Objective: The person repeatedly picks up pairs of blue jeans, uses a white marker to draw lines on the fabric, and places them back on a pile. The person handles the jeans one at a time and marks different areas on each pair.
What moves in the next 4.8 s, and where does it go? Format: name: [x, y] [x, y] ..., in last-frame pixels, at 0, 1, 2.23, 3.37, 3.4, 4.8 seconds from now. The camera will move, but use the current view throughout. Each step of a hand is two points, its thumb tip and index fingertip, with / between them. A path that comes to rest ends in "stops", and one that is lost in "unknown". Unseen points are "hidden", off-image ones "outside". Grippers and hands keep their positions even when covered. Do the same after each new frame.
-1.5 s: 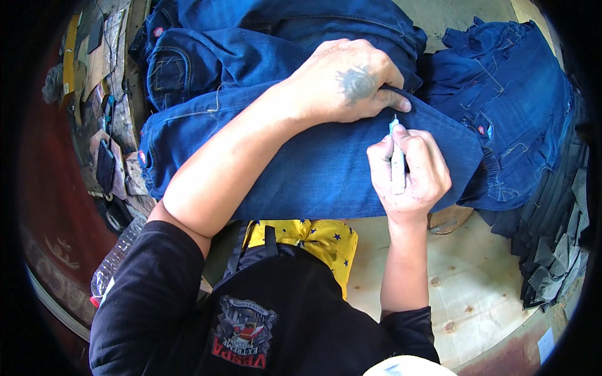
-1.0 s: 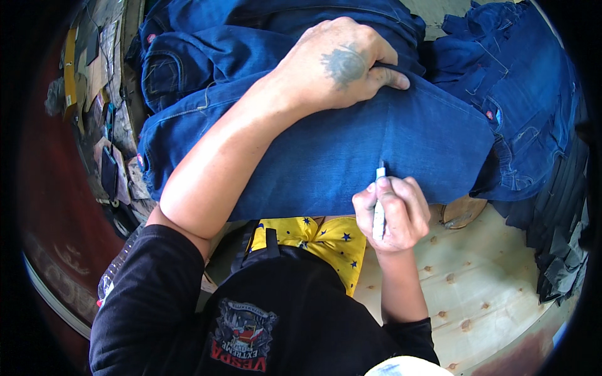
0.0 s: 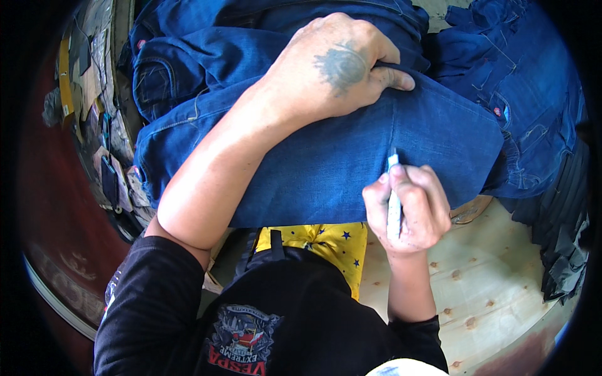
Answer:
blue jeans: [329, 162] [328, 164] [331, 162] [314, 182] [313, 190] [294, 166]
white marker-like tool: [394, 197] [415, 161] [414, 178] [475, 165] [478, 163] [461, 161]
left hand: [403, 82]/[390, 66] [410, 85]/[383, 78] [413, 86]/[378, 79] [384, 97]/[383, 83] [374, 106]/[378, 95] [367, 168]/[372, 186]
right hand: [393, 172]/[395, 170] [406, 136]/[412, 126] [407, 148]/[411, 146] [484, 140]/[461, 118] [479, 132]/[459, 113] [429, 157]/[435, 176]

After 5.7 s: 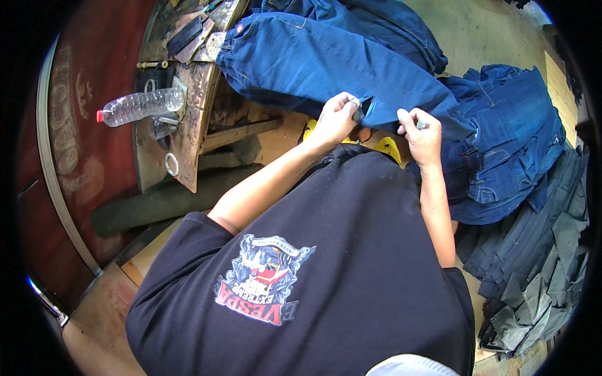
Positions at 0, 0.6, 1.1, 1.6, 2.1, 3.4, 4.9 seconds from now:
blue jeans: [339, 70] [343, 72] [340, 72] [337, 71] [335, 71] [339, 68] [327, 64]
white marker-like tool: [420, 124] [420, 127] [419, 128] [420, 127] [421, 125] [460, 120] [339, 70]
left hand: [361, 97]/[363, 104] [365, 98]/[367, 108] [372, 105]/[375, 113] [371, 99]/[370, 111] [360, 113]/[362, 120] [259, 43]/[259, 31] [352, 52]/[352, 44]
right hand: [399, 111]/[403, 128] [399, 115]/[404, 131] [397, 116]/[403, 133] [397, 115]/[403, 131] [398, 114]/[403, 130] [456, 107]/[456, 102] [342, 58]/[342, 55]

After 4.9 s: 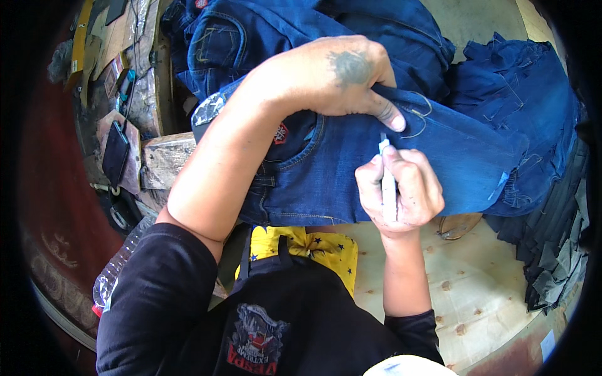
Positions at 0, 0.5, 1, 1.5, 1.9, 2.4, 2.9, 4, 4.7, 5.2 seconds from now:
blue jeans: [353, 155] [349, 156] [351, 158] [353, 157] [354, 157] [353, 157] [354, 157] [364, 166] [367, 159] [368, 160]
white marker-like tool: [388, 183] [391, 178] [388, 190] [393, 181] [392, 191] [397, 186] [399, 183] [406, 189] [411, 185] [409, 193]
left hand: [395, 130]/[376, 97] [406, 129]/[357, 97] [403, 128]/[365, 95] [403, 126]/[367, 100] [403, 124]/[363, 101] [398, 121]/[354, 102] [402, 121]/[356, 106] [406, 110]/[401, 92] [423, 109]/[405, 99] [421, 110]/[402, 97]
right hand: [383, 150]/[386, 151] [387, 149]/[391, 151] [379, 156]/[384, 156] [390, 156]/[396, 157] [383, 156]/[390, 156] [389, 157]/[396, 158] [395, 154]/[400, 156] [401, 159]/[407, 157] [403, 158]/[409, 157] [401, 161]/[409, 162]

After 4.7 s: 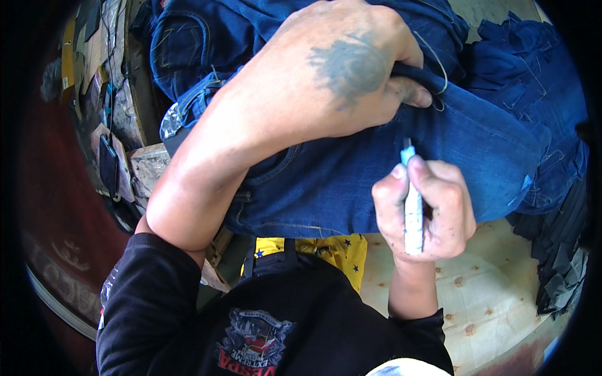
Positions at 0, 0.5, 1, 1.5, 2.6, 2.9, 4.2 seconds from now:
blue jeans: [353, 171] [355, 172] [359, 172] [355, 172] [361, 174] [367, 192] [439, 227]
white marker-like tool: [413, 201] [410, 211] [413, 212] [415, 210] [422, 204] [480, 188] [438, 323]
left hand: [430, 101]/[405, 87] [427, 102]/[401, 84] [428, 97]/[397, 84] [411, 89]/[388, 80] [423, 91]/[396, 89] [430, 92]/[419, 33] [328, 267]/[363, 223]
right hand: [405, 164]/[412, 166] [403, 169]/[411, 172] [404, 169]/[414, 173] [412, 167]/[419, 169] [416, 167]/[423, 171] [480, 170]/[470, 142] [432, 320]/[440, 309]

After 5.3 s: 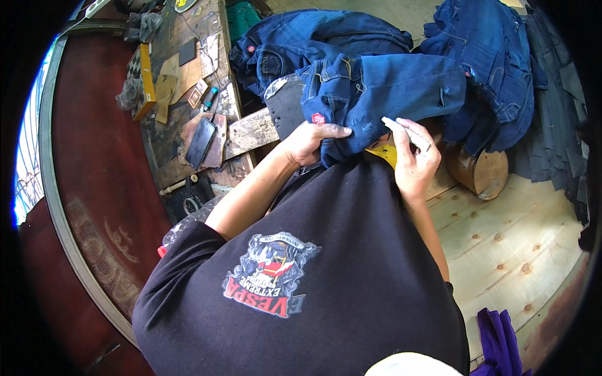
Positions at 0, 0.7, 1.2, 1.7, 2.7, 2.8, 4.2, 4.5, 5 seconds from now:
blue jeans: [376, 92] [375, 89] [375, 90] [378, 92] [516, 56] [521, 51] [485, 52] stops
white marker-like tool: [406, 133] [379, 136] [376, 144] [390, 134] hidden hidden [431, 59] [462, 55] [468, 68]
left hand: [349, 132]/[359, 117] [340, 135]/[346, 121] [341, 144]/[347, 124] [340, 142]/[345, 121] [508, 64]/[507, 38] [518, 37]/[516, 11] [286, 101]/[284, 74] [284, 101]/[285, 79] [292, 74]/[279, 75]
right hand: [396, 127]/[396, 121] [367, 131]/[370, 123] [365, 138]/[368, 130] [385, 128]/[386, 119] unknown

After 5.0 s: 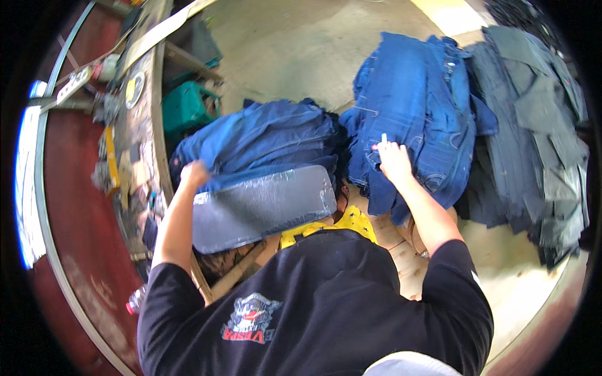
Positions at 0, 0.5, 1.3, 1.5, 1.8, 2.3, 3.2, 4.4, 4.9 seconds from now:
blue jeans: [412, 118] [386, 106] [248, 202] [250, 206] [254, 201] [262, 203] [257, 210] [252, 208] [251, 209]
white marker-like tool: [384, 141] [352, 101] [310, 164] [301, 161] [310, 178] [274, 215] [245, 203] [248, 209] [252, 214]
left hand: [210, 175]/[202, 175] [389, 174]/[389, 164] [201, 218]/[204, 212] [200, 223]/[214, 212] [188, 226]/[177, 216] [248, 146]/[241, 154] [244, 163]/[246, 155] [241, 162]/[239, 158] [239, 161]/[238, 158]
right hand: [383, 161]/[383, 148] [334, 134]/[343, 115] [296, 176]/[295, 156] [288, 171]/[292, 154] [294, 183]/[301, 162] [272, 213]/[273, 201] [241, 196]/[239, 196] [246, 200]/[242, 199] [249, 205]/[246, 203]

